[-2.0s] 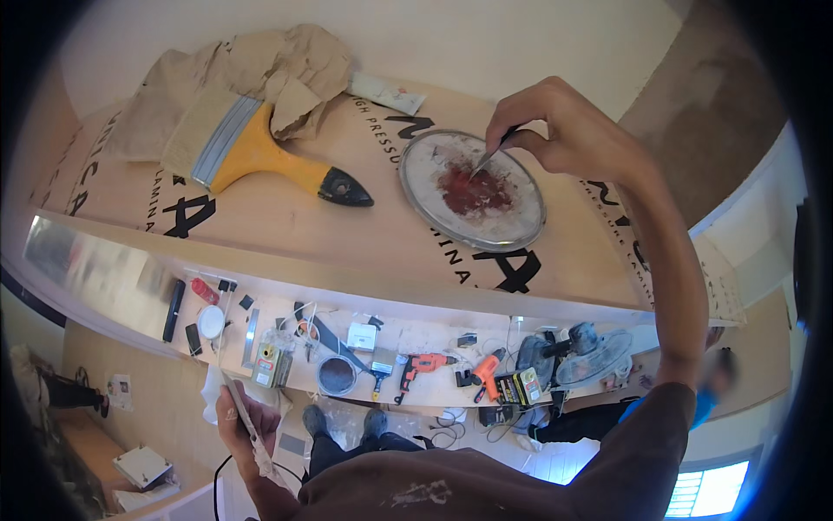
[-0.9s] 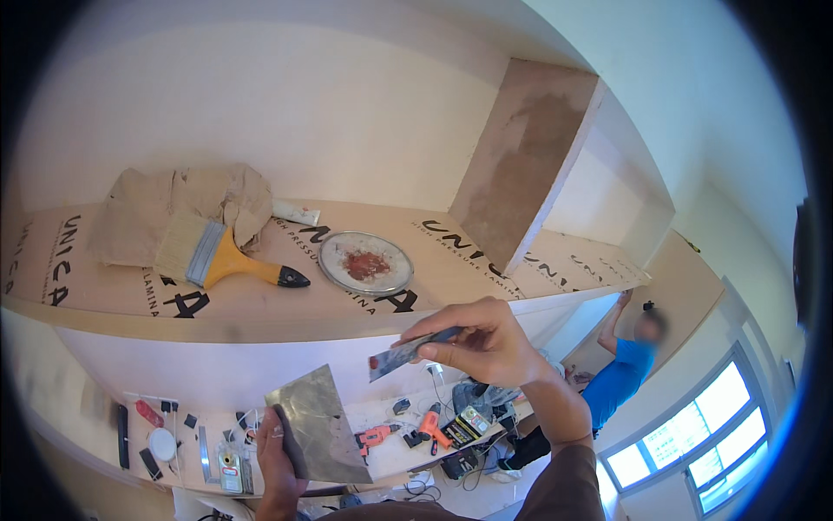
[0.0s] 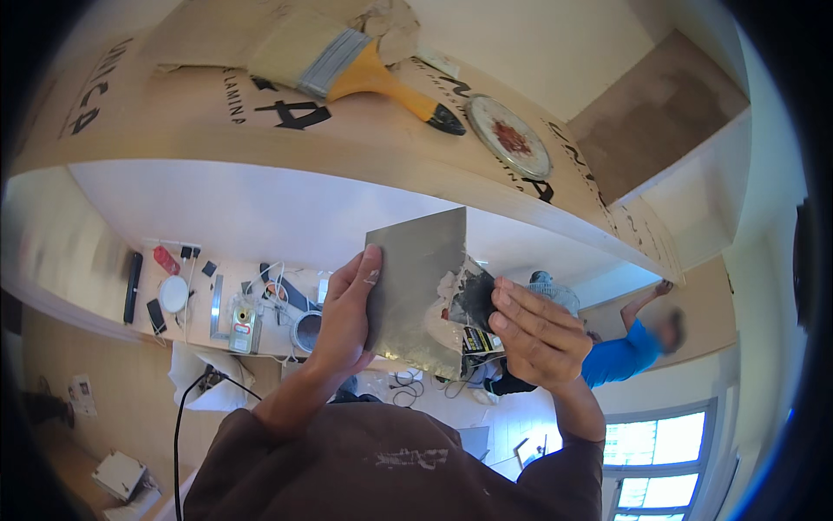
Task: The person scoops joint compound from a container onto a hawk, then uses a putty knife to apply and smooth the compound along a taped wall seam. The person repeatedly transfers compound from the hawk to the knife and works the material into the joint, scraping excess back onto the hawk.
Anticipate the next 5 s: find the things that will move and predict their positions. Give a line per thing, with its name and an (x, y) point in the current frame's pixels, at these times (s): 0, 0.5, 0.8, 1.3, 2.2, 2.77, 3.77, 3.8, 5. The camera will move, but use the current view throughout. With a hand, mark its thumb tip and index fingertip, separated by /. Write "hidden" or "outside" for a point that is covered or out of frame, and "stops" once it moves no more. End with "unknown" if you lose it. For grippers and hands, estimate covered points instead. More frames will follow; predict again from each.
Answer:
putty knife with black handle: (482, 300) (485, 285) (464, 284) (425, 304) (411, 276) (384, 312) (404, 322) (402, 320) (387, 318)
rectangular metal mixing plate (hawk): (415, 290) (393, 280) (384, 309) (375, 328) (359, 308) (356, 315) (341, 309) (340, 308) (334, 301)
left hand: (368, 249)/(402, 252) (341, 240)/(375, 242) (339, 269)/(365, 281) (340, 287)/(362, 307) (323, 302)/(337, 295) (318, 305)/(340, 311) (308, 323)/(324, 312) (309, 325)/(325, 313) (301, 316)/(316, 303)
right hand: (502, 322)/(493, 309) (501, 302)/(496, 293) (478, 280)/(466, 264) (432, 293)/(418, 285) (421, 279)/(420, 265) (408, 343)/(388, 319) (413, 315)/(405, 307) (409, 315)/(401, 307) (395, 314)/(388, 305)

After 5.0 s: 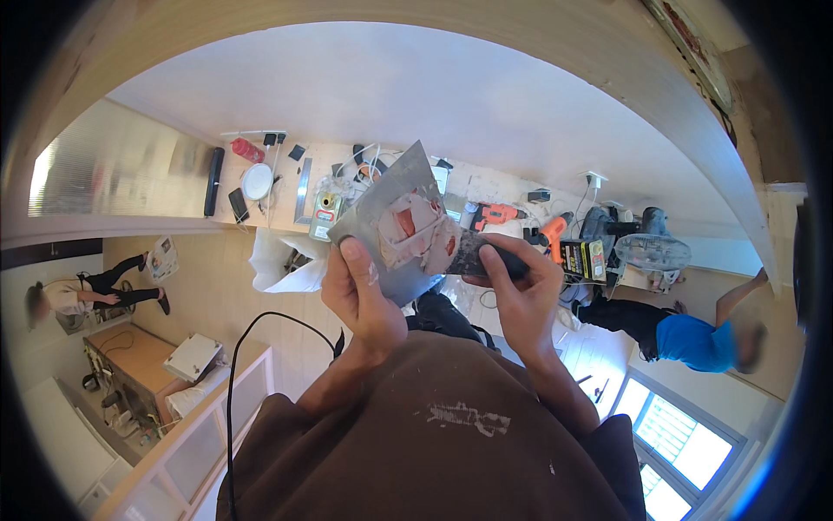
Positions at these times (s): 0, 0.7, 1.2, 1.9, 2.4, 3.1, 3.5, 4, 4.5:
putty knife with black handle: (474, 254) (436, 225) (459, 267) (438, 278) (486, 244) (491, 321) (505, 267) (491, 269) (454, 261)
rectangular metal mixing plate (hawk): (397, 225) (398, 228) (402, 225) (400, 232) (406, 257) (423, 293) (413, 320) (404, 298) (418, 269)
left hand: (343, 247)/(372, 224) (346, 219)/(378, 207) (360, 255)/(381, 227) (353, 230)/(383, 216) (353, 227)/(374, 217) (371, 249)/(400, 250) (359, 271)/(399, 272) (339, 266)/(379, 259) (371, 276)/(399, 253)
right hand: (485, 250)/(478, 235) (467, 284)/(447, 243) (470, 263)/(461, 251) (468, 313)/(447, 279) (497, 281)/(492, 252) (515, 333)/(509, 325) (522, 253)/(506, 241) (494, 253)/(491, 248) (478, 290)/(458, 266)

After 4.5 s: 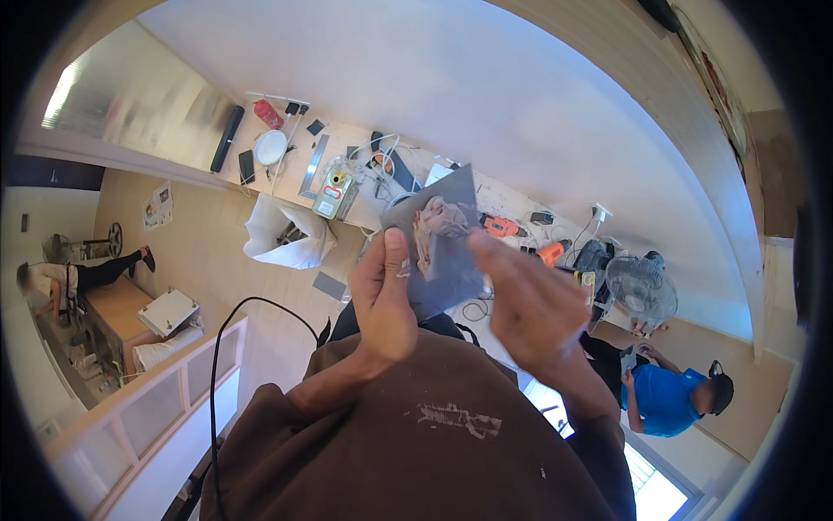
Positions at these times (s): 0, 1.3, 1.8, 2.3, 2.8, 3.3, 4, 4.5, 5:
putty knife with black handle: (476, 236) (448, 246) (474, 258) (481, 241) (469, 242) (446, 271) (488, 241) (452, 267) (471, 260)
rectangular metal mixing plate (hawk): (436, 241) (439, 236) (431, 220) (447, 234) (447, 249) (433, 232) (445, 249) (440, 245) (437, 230)
left hand: (389, 237)/(418, 222) (401, 213)/(432, 216) (391, 210)/(414, 205) (411, 237)/(424, 230) (406, 231)/(431, 237) (397, 221)/(419, 220) (422, 246)/(433, 257) (399, 216)/(431, 224) (398, 208)/(427, 208)
right hand: (494, 271)/(482, 240) (460, 294)/(451, 264) (491, 281)/(486, 258) (493, 241)/(486, 225) (487, 295)/(483, 259) (468, 304)/(459, 279) (505, 239)/(500, 226) (473, 301)/(468, 280) (482, 298)/(475, 273)

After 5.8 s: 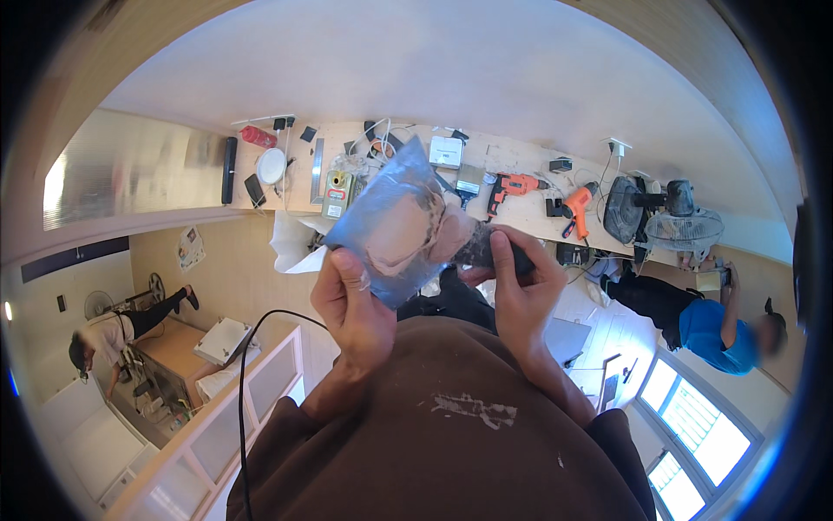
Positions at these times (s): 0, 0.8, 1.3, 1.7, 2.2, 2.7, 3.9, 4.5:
putty knife with black handle: (482, 247) (425, 256) (407, 268) (414, 271) (418, 235) (400, 250) (574, 315) (616, 369)
rectangular metal mixing plate (hawk): (394, 224) (375, 226) (374, 232) (373, 232) (383, 251) (391, 242) (585, 293) (622, 310)
left hand: (334, 263)/(367, 241) (323, 227)/(360, 220) (321, 236)/(359, 224) (347, 296)/(346, 241) (329, 287)/(359, 265) (341, 259)/(372, 244) (558, 285)/(572, 289) (616, 295)/(616, 297)
right hand: (495, 241)/(487, 230) (455, 294)/(431, 262) (441, 294)/(421, 273) (431, 265)/(416, 259) (439, 268)/(430, 235) (422, 304)/(407, 270) (557, 354)/(571, 332) (612, 377)/(619, 368)

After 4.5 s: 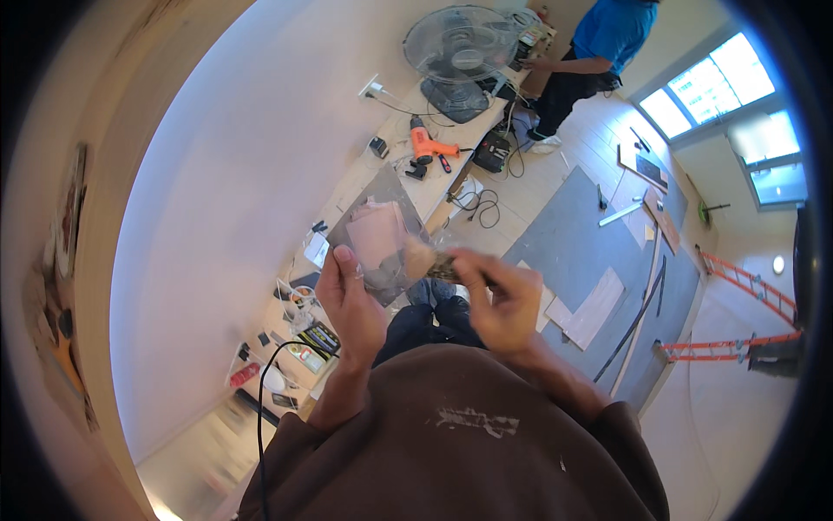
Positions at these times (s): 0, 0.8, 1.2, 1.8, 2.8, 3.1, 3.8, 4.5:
putty knife with black handle: (445, 267) (509, 225) (565, 217) (590, 243) (624, 199) (613, 200) (653, 234) (666, 257)
rectangular metal mixing plate (hawk): (379, 236) (490, 234) (535, 216) (610, 214) (603, 174) (609, 171) (611, 202) (597, 212)
left hand: (340, 251)/(362, 239) (456, 213)/(477, 230) (511, 190)/(523, 202) (596, 211)/(593, 217) (588, 143)/(597, 164) (591, 136)/(604, 156) (587, 155)/(605, 170) (573, 161)/(594, 177)
right hand: (454, 276)/(449, 260) (514, 274)/(521, 236) (564, 262)/(570, 228) (605, 243)/(593, 233) (618, 238)/(630, 210) (605, 236)/(615, 209) (658, 226)/(655, 219) (672, 247)/(669, 246)

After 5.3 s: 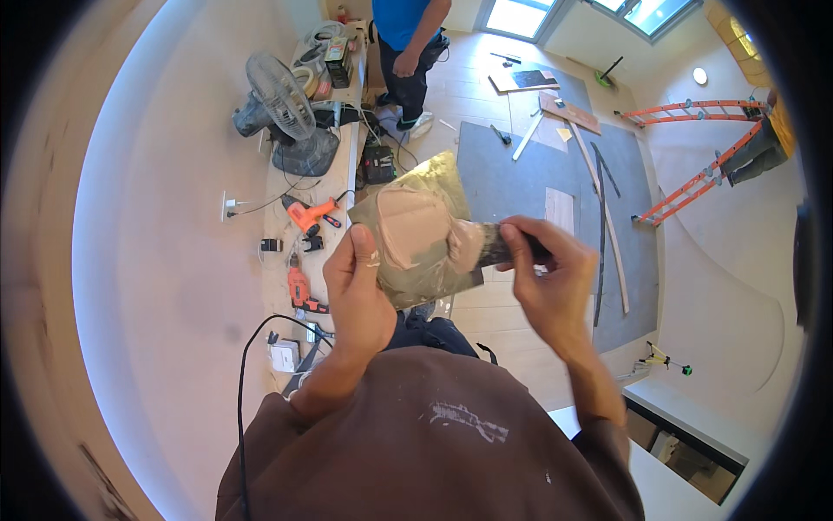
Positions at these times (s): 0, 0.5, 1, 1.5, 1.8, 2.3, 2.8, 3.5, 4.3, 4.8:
putty knife with black handle: (495, 245) (443, 213) (438, 225) (444, 211) (468, 192) (459, 205) (510, 219) (628, 221) (585, 176) (528, 96)
rectangular metal mixing plate (hawk): (415, 232) (427, 190) (418, 190) (423, 183) (423, 195) (421, 191) (468, 196) (605, 205) (568, 161) (500, 92)
left hand: (353, 226)/(393, 211) (388, 187)/(424, 197) (375, 176)/(404, 174) (395, 196)/(417, 193) (387, 192)/(406, 202) (387, 176)/(408, 194) (439, 174)/(457, 179) (599, 181)/(608, 186) (566, 142)/(572, 149) (487, 86)/(494, 84)
right hand: (508, 235)/(505, 225) (461, 261)/(448, 227) (457, 256)/(452, 230) (460, 208)/(451, 201) (476, 199)/(477, 180) (462, 258)/(461, 223) (523, 224)/(519, 213) (635, 231)/(633, 220) (590, 182)/(591, 174) (533, 99)/(532, 92)

